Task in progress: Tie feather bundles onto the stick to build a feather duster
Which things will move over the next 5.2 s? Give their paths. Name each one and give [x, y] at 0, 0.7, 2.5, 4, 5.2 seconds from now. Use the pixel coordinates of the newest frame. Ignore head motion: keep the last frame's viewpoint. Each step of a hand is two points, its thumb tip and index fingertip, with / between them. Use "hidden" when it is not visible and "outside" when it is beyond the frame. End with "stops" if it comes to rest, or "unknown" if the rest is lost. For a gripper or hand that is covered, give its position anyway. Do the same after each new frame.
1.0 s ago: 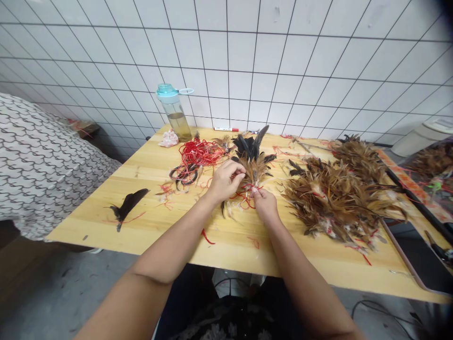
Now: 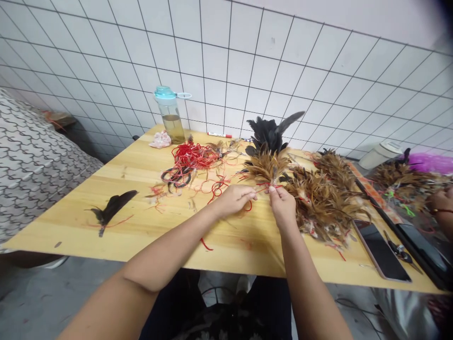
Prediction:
feather duster on a stick: [269, 166] [260, 182] [277, 218] [285, 173] [286, 172]
red binding string: [244, 200] [220, 189] [193, 201] [217, 206] [226, 206]
left hand: [256, 195]/[255, 202] [255, 194]/[254, 199] [252, 193]/[248, 193] [247, 181]/[242, 187] [247, 186]/[250, 183]
right hand: [270, 187]/[265, 194] [277, 200]/[275, 199] [311, 241]/[299, 236] [284, 191]/[284, 197] [281, 187]/[280, 196]

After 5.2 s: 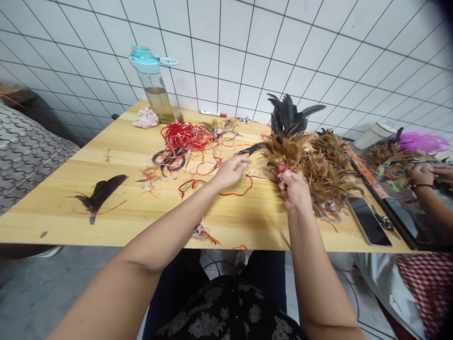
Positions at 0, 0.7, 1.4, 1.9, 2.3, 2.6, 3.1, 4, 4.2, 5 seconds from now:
feather duster on a stick: [289, 151] [265, 155] [248, 155] [244, 158] [246, 157] [248, 157] stops
red binding string: [226, 188] [206, 185] [204, 185] [204, 185] [208, 186] [207, 186] [207, 185] [210, 183] stops
left hand: [247, 167]/[251, 164] [263, 178]/[264, 182] [262, 173]/[262, 180] [261, 171]/[261, 176] [261, 170]/[255, 175] [262, 171]/[257, 178] [259, 171]/[257, 175] stops
right hand: [283, 167]/[281, 176] [267, 175]/[265, 182] [260, 179]/[257, 181] [258, 180]/[256, 182] [255, 177]/[255, 186] [262, 182]/[263, 190] [258, 176]/[255, 184] [263, 181]/[255, 182] [270, 175]/[263, 171] [303, 165]/[275, 157]

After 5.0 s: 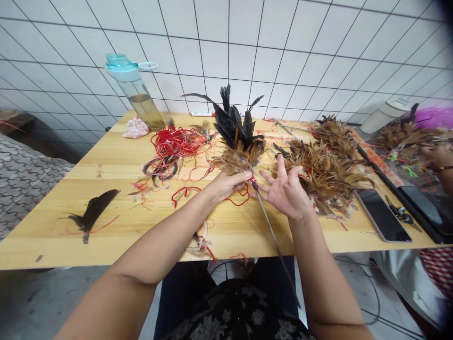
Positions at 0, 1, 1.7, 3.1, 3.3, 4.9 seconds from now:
right hand: [299, 162]/[269, 154] [260, 177]/[251, 183] [289, 167]/[275, 159] [317, 168]/[295, 152] [316, 167]/[297, 151] [250, 190]/[255, 173]

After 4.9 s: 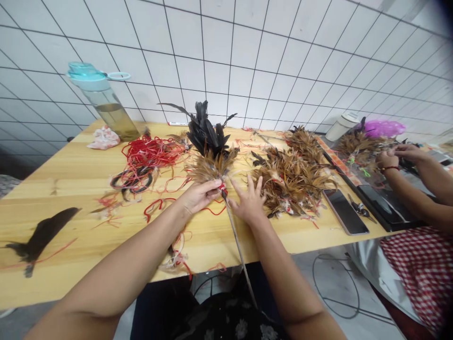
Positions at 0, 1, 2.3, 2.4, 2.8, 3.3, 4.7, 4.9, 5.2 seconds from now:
feather duster on a stick: [214, 165] [214, 168] [207, 156] [208, 156] [206, 156] [209, 157] [221, 146] [222, 148] [225, 148]
red binding string: [176, 202] [175, 203] [200, 206] [200, 206] [199, 208] [198, 208] [201, 207] stops
left hand: [221, 183]/[220, 183] [223, 184]/[220, 184] [216, 172]/[212, 173] [216, 172]/[213, 173] [215, 173]/[212, 175] [215, 172]/[213, 177] [218, 170]/[218, 172] [220, 173]/[218, 176] [220, 176]/[220, 179]
right hand: [229, 197]/[234, 180] [237, 195]/[237, 189] [225, 174]/[228, 155] [224, 175]/[229, 154] [229, 170]/[229, 156] [217, 169]/[215, 185] [222, 164]/[223, 173] [222, 165]/[229, 173] [224, 167]/[234, 173]

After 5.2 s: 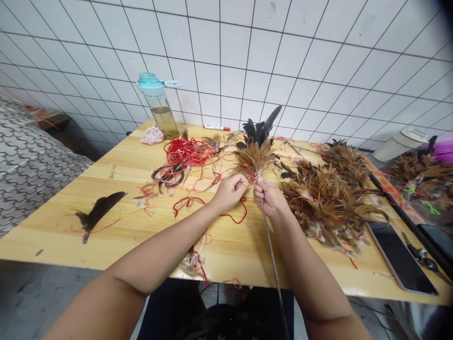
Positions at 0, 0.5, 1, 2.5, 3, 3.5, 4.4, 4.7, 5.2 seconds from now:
feather duster on a stick: [257, 158] [258, 158] [250, 157] [256, 156] [254, 157] [264, 155] [261, 212] [275, 227] [248, 271]
red binding string: [226, 215] [227, 216] [226, 215] [228, 215] [226, 214] [227, 214] [223, 216] [208, 201] [264, 199]
left hand: [248, 185]/[247, 189] [249, 187]/[248, 189] [251, 174]/[246, 184] [250, 178]/[245, 182] [246, 178]/[247, 176] [247, 180]/[244, 184] [252, 195]/[253, 197] [244, 185]/[243, 188] [254, 184]/[251, 183]
right hand: [253, 177]/[262, 184] [255, 177]/[263, 184] [250, 177]/[250, 181] unknown

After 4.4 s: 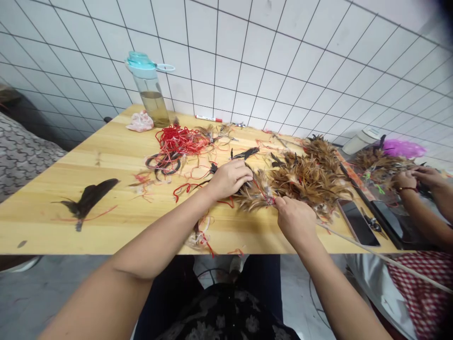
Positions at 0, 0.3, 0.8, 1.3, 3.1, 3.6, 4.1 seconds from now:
feather duster on a stick: [258, 194] [271, 205] [251, 240] [332, 156] [283, 162] [274, 158] [268, 155]
red binding string: [223, 199] [208, 187] [262, 181] [256, 185] [214, 174] [226, 173] [226, 173]
small brown feather bundle: hidden hidden hidden hidden hidden [307, 197] [280, 157]
left hand: [252, 177]/[251, 180] [245, 169]/[244, 171] [258, 164]/[254, 164] [259, 188]/[253, 188] [277, 179]/[280, 182] [309, 203]/[300, 201] [289, 167]/[281, 167]
right hand: [282, 204]/[279, 208] [297, 220]/[294, 224] [292, 235]/[288, 244] [319, 181]/[315, 189] unknown

